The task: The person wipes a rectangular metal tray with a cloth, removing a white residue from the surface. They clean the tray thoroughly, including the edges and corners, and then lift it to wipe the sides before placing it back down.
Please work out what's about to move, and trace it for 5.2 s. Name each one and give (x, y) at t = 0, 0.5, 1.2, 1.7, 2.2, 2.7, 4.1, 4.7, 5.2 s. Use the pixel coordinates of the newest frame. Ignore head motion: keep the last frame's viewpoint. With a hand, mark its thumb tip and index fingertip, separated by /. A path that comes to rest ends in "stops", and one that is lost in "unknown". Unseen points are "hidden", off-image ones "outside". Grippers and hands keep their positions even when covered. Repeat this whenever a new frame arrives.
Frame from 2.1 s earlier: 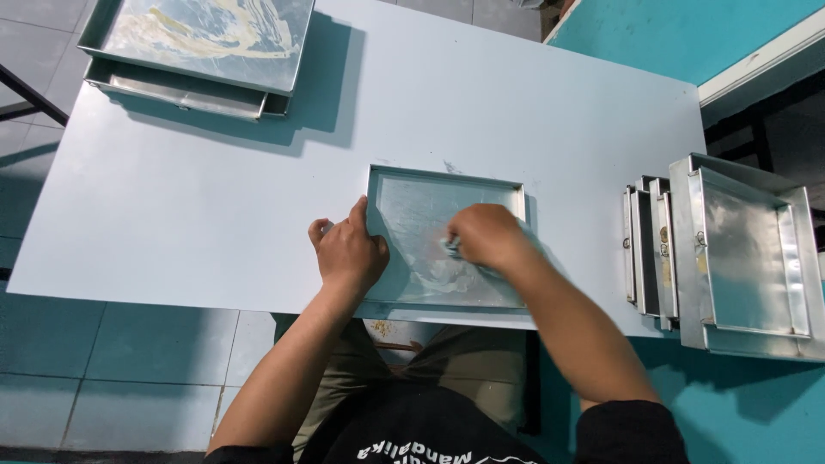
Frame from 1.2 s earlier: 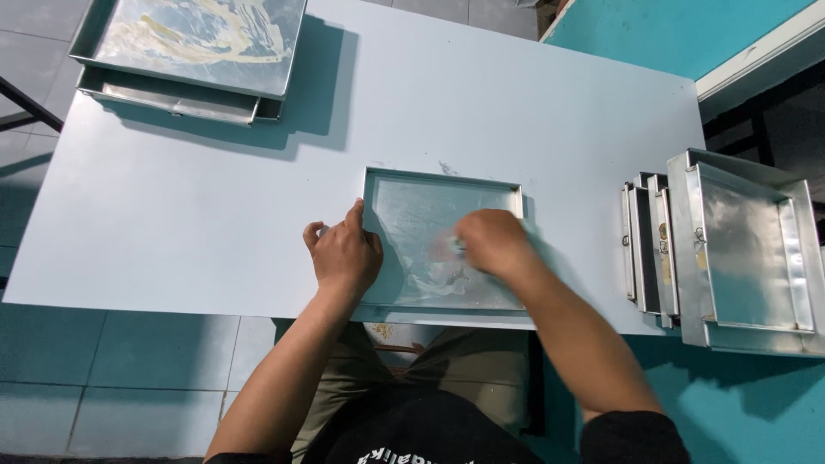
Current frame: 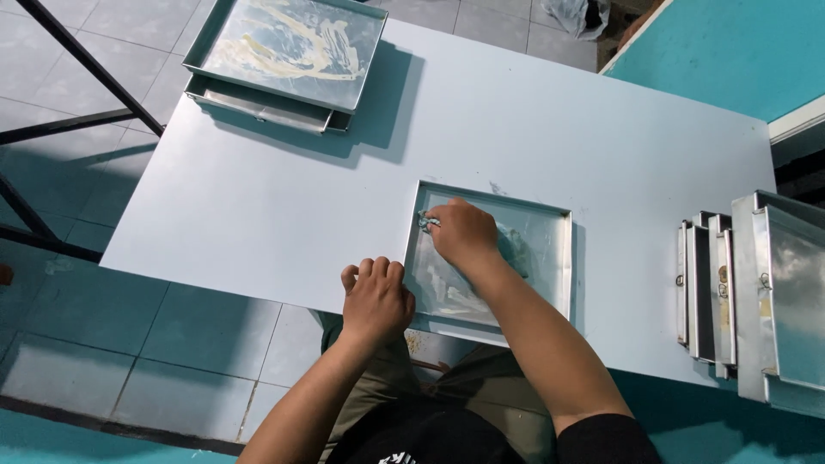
light blue cloth: (503, 247) (494, 262) (494, 268) (490, 252) (522, 243) (510, 254) (553, 291) (512, 253) (598, 267)
right hand: (433, 227)/(429, 221) (416, 250)/(418, 249) (420, 256)/(417, 253) (422, 266)/(416, 261) (458, 230)/(453, 226) (475, 280)/(464, 283) (555, 292)/(553, 294) (459, 278)/(454, 275) (543, 274)/(542, 277)

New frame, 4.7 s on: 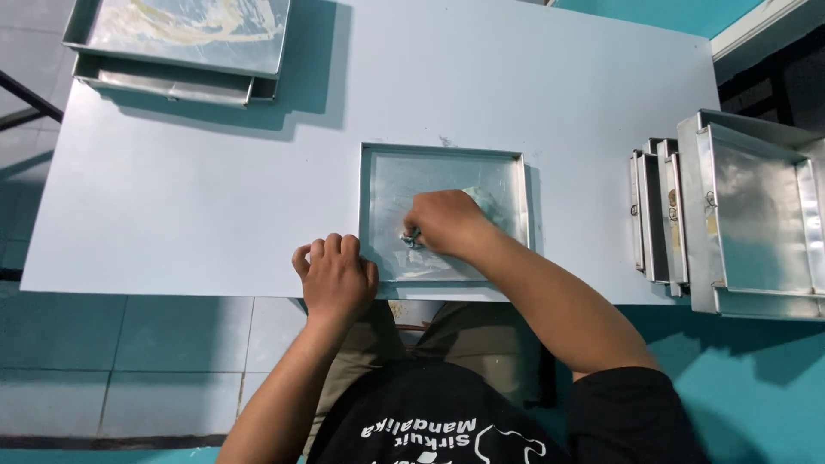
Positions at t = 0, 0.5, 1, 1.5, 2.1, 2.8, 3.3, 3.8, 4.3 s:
light blue cloth: (470, 206) (557, 208) (451, 201) (539, 198) (478, 192) (464, 204) (483, 206) (498, 213) (471, 207)
right hand: (421, 240)/(416, 238) (505, 223)/(504, 226) (392, 212)/(393, 214) (485, 169)/(492, 173) (396, 182)/(396, 175) (413, 245)/(394, 249) (431, 238)/(418, 242) (463, 245)/(451, 249) (434, 250)/(423, 252)

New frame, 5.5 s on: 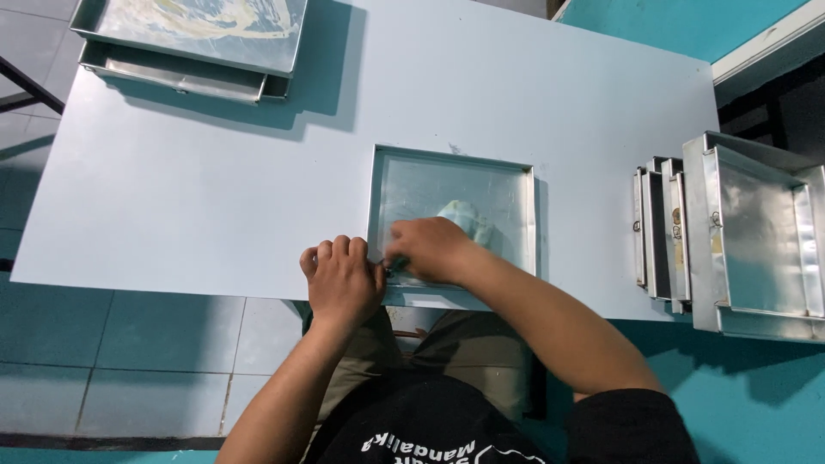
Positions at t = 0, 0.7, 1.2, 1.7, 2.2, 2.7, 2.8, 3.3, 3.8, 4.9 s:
light blue cloth: (462, 224) (463, 224) (513, 242) (476, 230) (488, 221) (477, 205) (468, 198) (461, 199) (465, 230) (487, 229)
left hand: (375, 264)/(362, 264) (374, 263)/(362, 262) (374, 266)/(365, 266) (380, 268)/(366, 265) (376, 264)/(368, 264) (379, 261)/(371, 263) (378, 261)/(371, 262) (375, 263)/(369, 265) (363, 238)/(353, 241) (363, 180)/(368, 175)
right hand: (413, 268)/(400, 263) (398, 264)/(391, 262) (480, 243)/(473, 238) (407, 263)/(388, 243) (416, 219)/(403, 201) (406, 180)/(403, 170) (393, 174)/(391, 163) (386, 196)/(376, 185) (388, 248)/(382, 237) (452, 280)/(438, 279)

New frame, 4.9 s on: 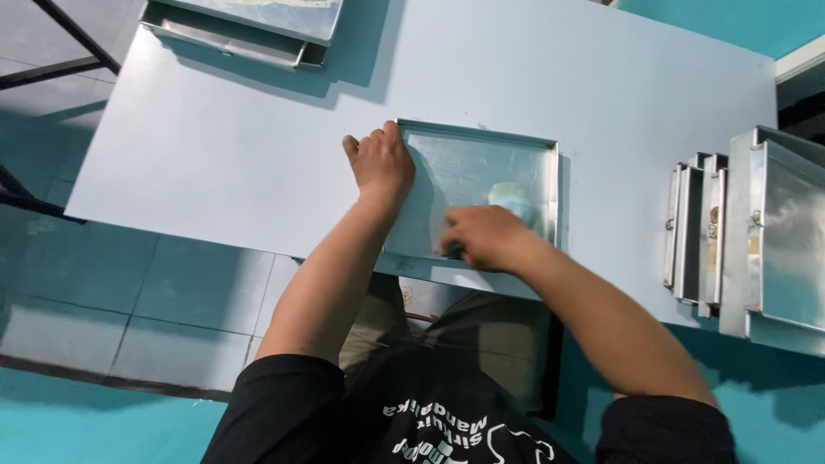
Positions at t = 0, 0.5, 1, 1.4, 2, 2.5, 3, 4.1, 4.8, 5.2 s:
light blue cloth: (507, 209) (554, 224) (484, 221) (540, 221) (515, 206) (514, 214) (504, 187) (599, 287) (521, 279) (607, 256)
right hand: (466, 257)/(453, 254) (507, 249)/(498, 253) (420, 245)/(408, 239) (501, 252)/(491, 258) (463, 177)/(453, 164) (443, 195)/(450, 175) (450, 151)/(448, 148) (547, 274)/(549, 280) (466, 264)/(468, 260) (546, 268)/(546, 274)

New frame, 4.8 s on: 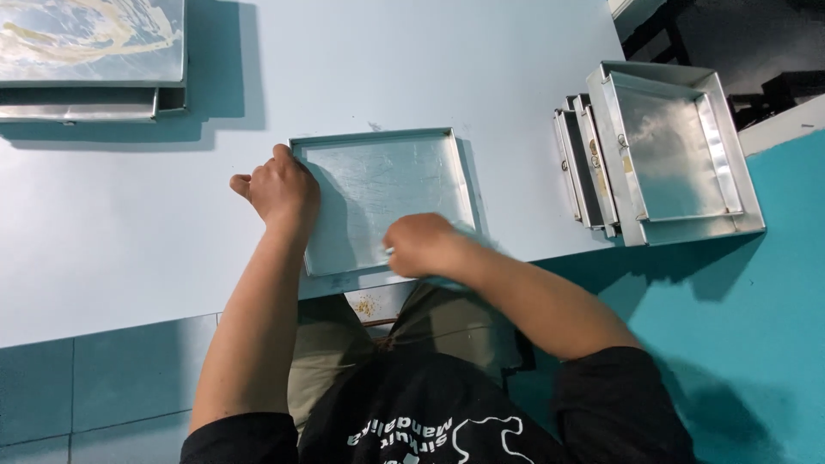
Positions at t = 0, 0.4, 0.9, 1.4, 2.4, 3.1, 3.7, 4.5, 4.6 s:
light blue cloth: (451, 256) (517, 211) (497, 150) (511, 199) (476, 151) (481, 174) (474, 176) stops
right hand: (396, 260)/(398, 255) (471, 239)/(473, 244) (449, 166)/(454, 175) (462, 213)/(465, 214) (446, 171)/(446, 182) (473, 238)/(468, 224) (458, 246)/(462, 242) (460, 247)/(453, 239) (459, 247)/(454, 240)

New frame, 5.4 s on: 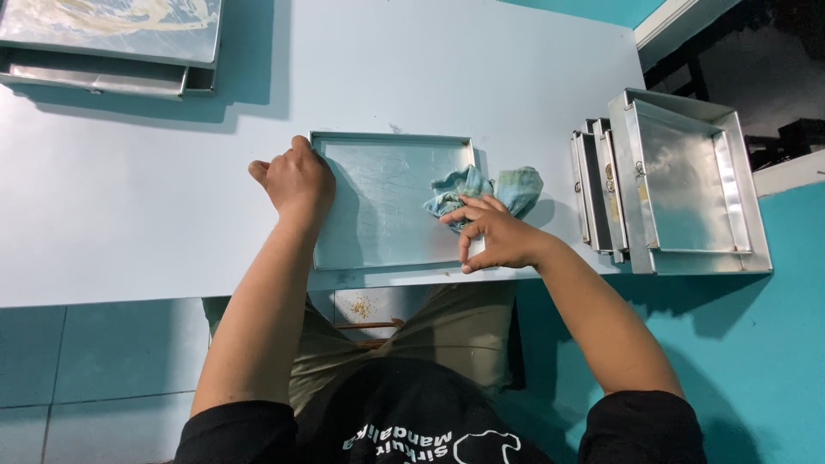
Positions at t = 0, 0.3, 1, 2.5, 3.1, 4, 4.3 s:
light blue cloth: (483, 192) (483, 192) (483, 192) (423, 188) (377, 189) (331, 216) (331, 185)
left hand: (304, 161)/(309, 164) (302, 158)/(309, 164) (303, 160)/(309, 163) (305, 164)/(310, 160) (310, 164)/(312, 156) (323, 254)/(311, 255) (317, 255)/(312, 259)
right hand: (459, 276)/(462, 262) (455, 253)/(452, 246) (453, 285)/(445, 296) (413, 202)/(412, 178) (355, 195)/(340, 167) (322, 234)/(309, 215) (318, 189)/(312, 169)

